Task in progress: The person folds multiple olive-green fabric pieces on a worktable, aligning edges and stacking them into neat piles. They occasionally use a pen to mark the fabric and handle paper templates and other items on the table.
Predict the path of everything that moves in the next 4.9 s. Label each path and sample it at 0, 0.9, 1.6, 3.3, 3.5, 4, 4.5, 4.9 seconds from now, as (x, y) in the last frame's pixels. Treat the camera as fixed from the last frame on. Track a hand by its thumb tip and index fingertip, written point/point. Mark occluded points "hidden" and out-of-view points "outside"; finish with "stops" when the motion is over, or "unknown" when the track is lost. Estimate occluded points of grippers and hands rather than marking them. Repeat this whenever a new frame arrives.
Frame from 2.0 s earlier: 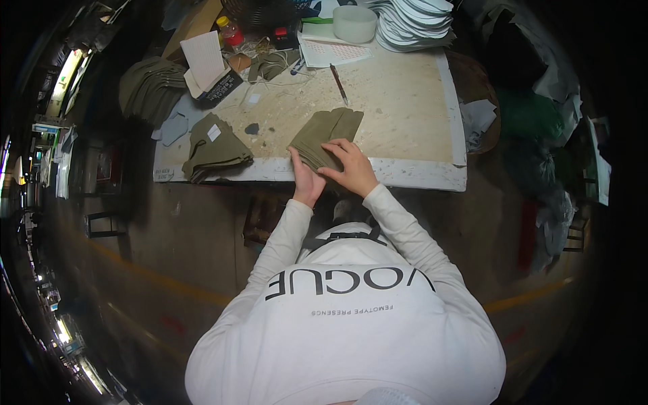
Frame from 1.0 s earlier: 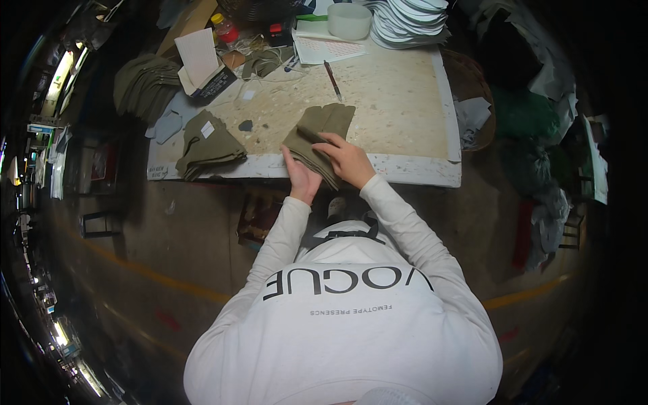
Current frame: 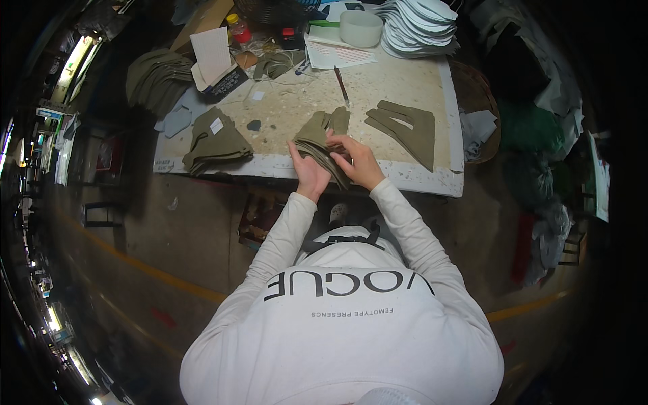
stack of olive-green fabric pieces: (322, 144) (324, 149) (329, 135) (367, 118) (339, 128) (310, 135) (299, 146) (297, 145)
left hand: (287, 140)/(320, 126) (287, 140)/(318, 126) (300, 135)/(329, 126) (354, 119)/(364, 115) (323, 119)/(337, 117) (303, 133)/(304, 128) (280, 144)/(283, 141) (284, 145)/(283, 142)
right hand: (330, 160)/(329, 145) (405, 128)/(402, 119) (332, 164)/(331, 154) (359, 144)/(366, 124) (349, 130)/(353, 121) (310, 134)/(318, 133) (270, 56)/(268, 55) (267, 55)/(266, 52)

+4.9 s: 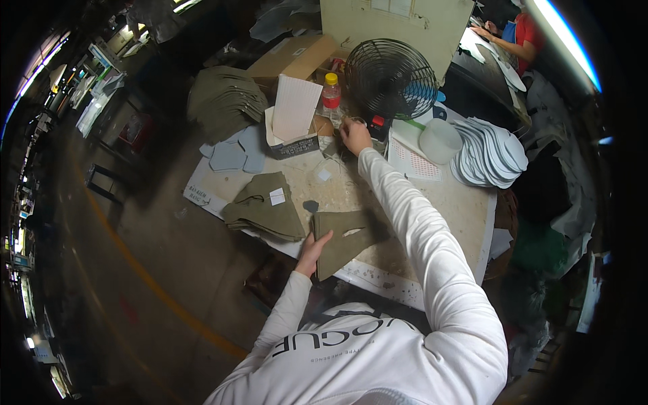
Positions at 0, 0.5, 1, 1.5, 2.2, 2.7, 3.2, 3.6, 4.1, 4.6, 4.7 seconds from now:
stack of olive-green fabric pieces: (342, 237) (347, 239) (404, 288) (367, 279) (366, 282) (387, 285) (370, 312) (370, 258) (365, 240) stops
brown pen: (406, 198) (406, 198) (406, 198) (406, 198) (406, 198) (406, 198) (406, 198) (406, 198) (406, 198) (405, 197) (438, 214)
thin rubber band: hidden hidden hidden hidden (385, 276) (386, 281) (387, 286) (371, 249) (373, 254) hidden hidden
left hand: (331, 233)/(328, 226) (343, 236)/(342, 227) (404, 293)/(408, 274) (353, 280)/(362, 272) (350, 267)/(360, 268) (371, 271)/(383, 271) (375, 312)/(383, 290) (358, 266)/(356, 244) (340, 258)/(342, 238) (325, 173)/(313, 166) (328, 173)/(318, 167)
right hand: (344, 129)/(344, 126) (410, 230)/(406, 228) (383, 274)/(382, 260) (380, 285)/(371, 265) (448, 295)/(428, 298) (423, 295)/(391, 265) (388, 295)/(389, 266) (391, 252)/(390, 235) (399, 247)/(399, 244) (403, 210)/(408, 211) (418, 221)/(417, 223)

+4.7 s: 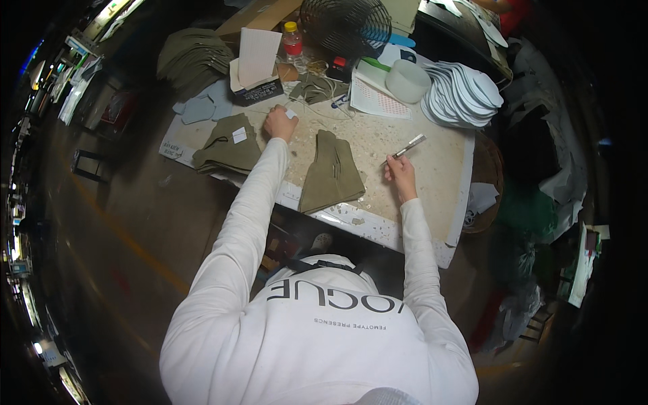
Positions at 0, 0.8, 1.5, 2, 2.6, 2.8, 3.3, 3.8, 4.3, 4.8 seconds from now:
brown pen: (407, 149) (414, 192) (412, 192) (412, 192) (415, 200) (412, 199) (413, 199) (414, 200) (414, 201) (422, 190)
small white paper label: (291, 114) (384, 194) stops
left hand: (295, 116)/(285, 112) (380, 222)/(382, 200) (380, 222)/(384, 199) unknown
right hand: (388, 158)/(388, 162) (387, 177)/(392, 186) (387, 178)/(390, 186) (389, 179)/(391, 186) (390, 181)/(393, 191) (388, 182)/(391, 191) (391, 182)/(393, 191) (391, 185)/(393, 194) (392, 186)/(394, 195) (395, 178)/(398, 190)

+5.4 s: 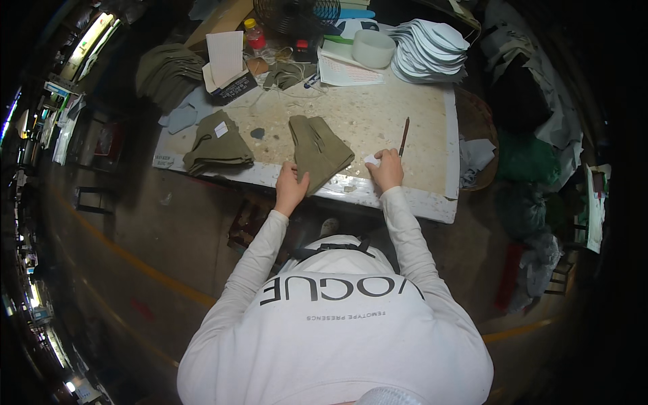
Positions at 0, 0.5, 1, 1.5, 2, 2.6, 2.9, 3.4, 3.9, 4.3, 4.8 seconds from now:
stack of olive-green fabric pieces: (319, 152) (325, 158) (325, 161) (327, 148) (234, 93) (164, 68) (164, 68) (164, 68) hidden hidden hidden
thick labeled stack of olive-green fabric: (218, 144) (218, 144) (218, 144) (218, 144) (218, 144) (218, 144) (215, 148) (212, 146) (333, 91) (453, 136) (447, 129)
small white paper label: (372, 161) (346, 149) (344, 160) (344, 142) hidden hidden hidden hidden hidden hidden hidden
left hand: (308, 175)/(296, 170) (337, 168)/(340, 160) (336, 153)/(333, 150) (317, 175)/(316, 171) (256, 184)/(261, 179) (222, 164)/(230, 164) (216, 150)/(227, 148) (212, 152)/(224, 157) (235, 183)/(243, 180) (259, 175)/(264, 173) (223, 154)/(200, 166)
right hand: (368, 165)/(378, 158) (352, 151)/(353, 145) (352, 156)/(353, 153) (342, 162)/(356, 145) (227, 89)/(218, 72) (239, 135)/(250, 120) (233, 133)/(248, 138) (218, 137)/(233, 129) (361, 83)/(348, 86) (460, 136)/(464, 141) (421, 157)/(436, 141)

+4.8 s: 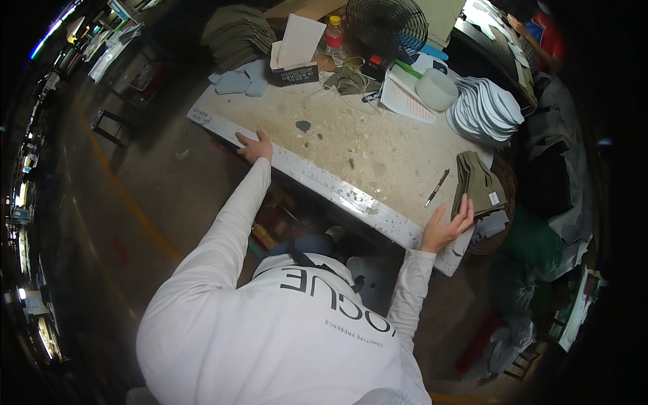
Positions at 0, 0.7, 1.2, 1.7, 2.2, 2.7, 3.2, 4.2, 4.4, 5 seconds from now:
small bundle of olive-green fabric cutouts: (346, 81) (346, 81) (334, 53) (328, 104) (314, 91) (259, 76) (305, 118) (317, 137) (321, 130) (295, 146)
left hand: (260, 132)/(233, 135) (263, 136)/(242, 130) (306, 111)/(313, 109) (321, 112)/(319, 115) (311, 81)/(302, 82) (252, 69)/(259, 65) (303, 135)/(307, 109) (304, 148)/(311, 154) (300, 146)/(306, 150) (282, 145)/(280, 134)
right hand: (447, 205)/(466, 196) (396, 137)/(393, 130) (350, 59)/(356, 59) (343, 103)/(345, 100) (324, 118)/(329, 101) (303, 168)/(286, 153) (305, 125)/(309, 120) (323, 149)/(324, 138) (308, 150)/(311, 136) (343, 122)/(340, 109)

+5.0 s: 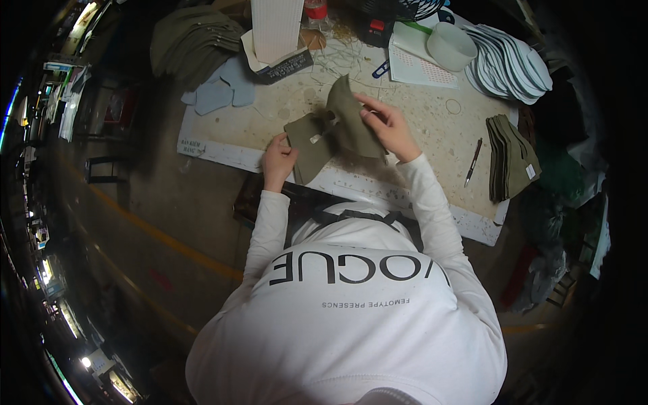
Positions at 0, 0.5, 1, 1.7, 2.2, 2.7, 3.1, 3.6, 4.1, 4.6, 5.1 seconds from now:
small bundle of olive-green fabric cutouts: (310, 145) (303, 142) (296, 140) (296, 140) (297, 142) (345, 126) (346, 133) (347, 143) (315, 145) (355, 146) (355, 149)
olive-green U-shaped fabric piece: (349, 122) (385, 131) (385, 132) (370, 142) (389, 122) stops
olive-green U-shaped fabric piece: hidden hidden (403, 119) (445, 144) (399, 141) (407, 139) stops
small olive-green notched fabric piece: hidden hidden hidden hidden hidden hidden hidden (364, 158) (444, 166) (404, 151) (399, 150)
left hand: (296, 149)/(288, 136) (299, 129)/(293, 122) (368, 118)/(365, 121) (330, 157)/(319, 140) (290, 142)/(278, 134) (336, 143)/(335, 128) (347, 159)/(345, 144) (353, 148)/(349, 144) (313, 144)/(310, 135) (340, 159)/(325, 136) (327, 131)/(321, 120)
right hand: (364, 117)/(355, 100) (408, 144)/(413, 134) (397, 141)/(403, 137) (442, 138)/(448, 115) (401, 165)/(415, 143) (417, 158)/(417, 147) (351, 156)/(352, 142) (364, 149)/(362, 138) (450, 157)/(464, 143) (405, 165)/(426, 147) (414, 158)/(417, 146)

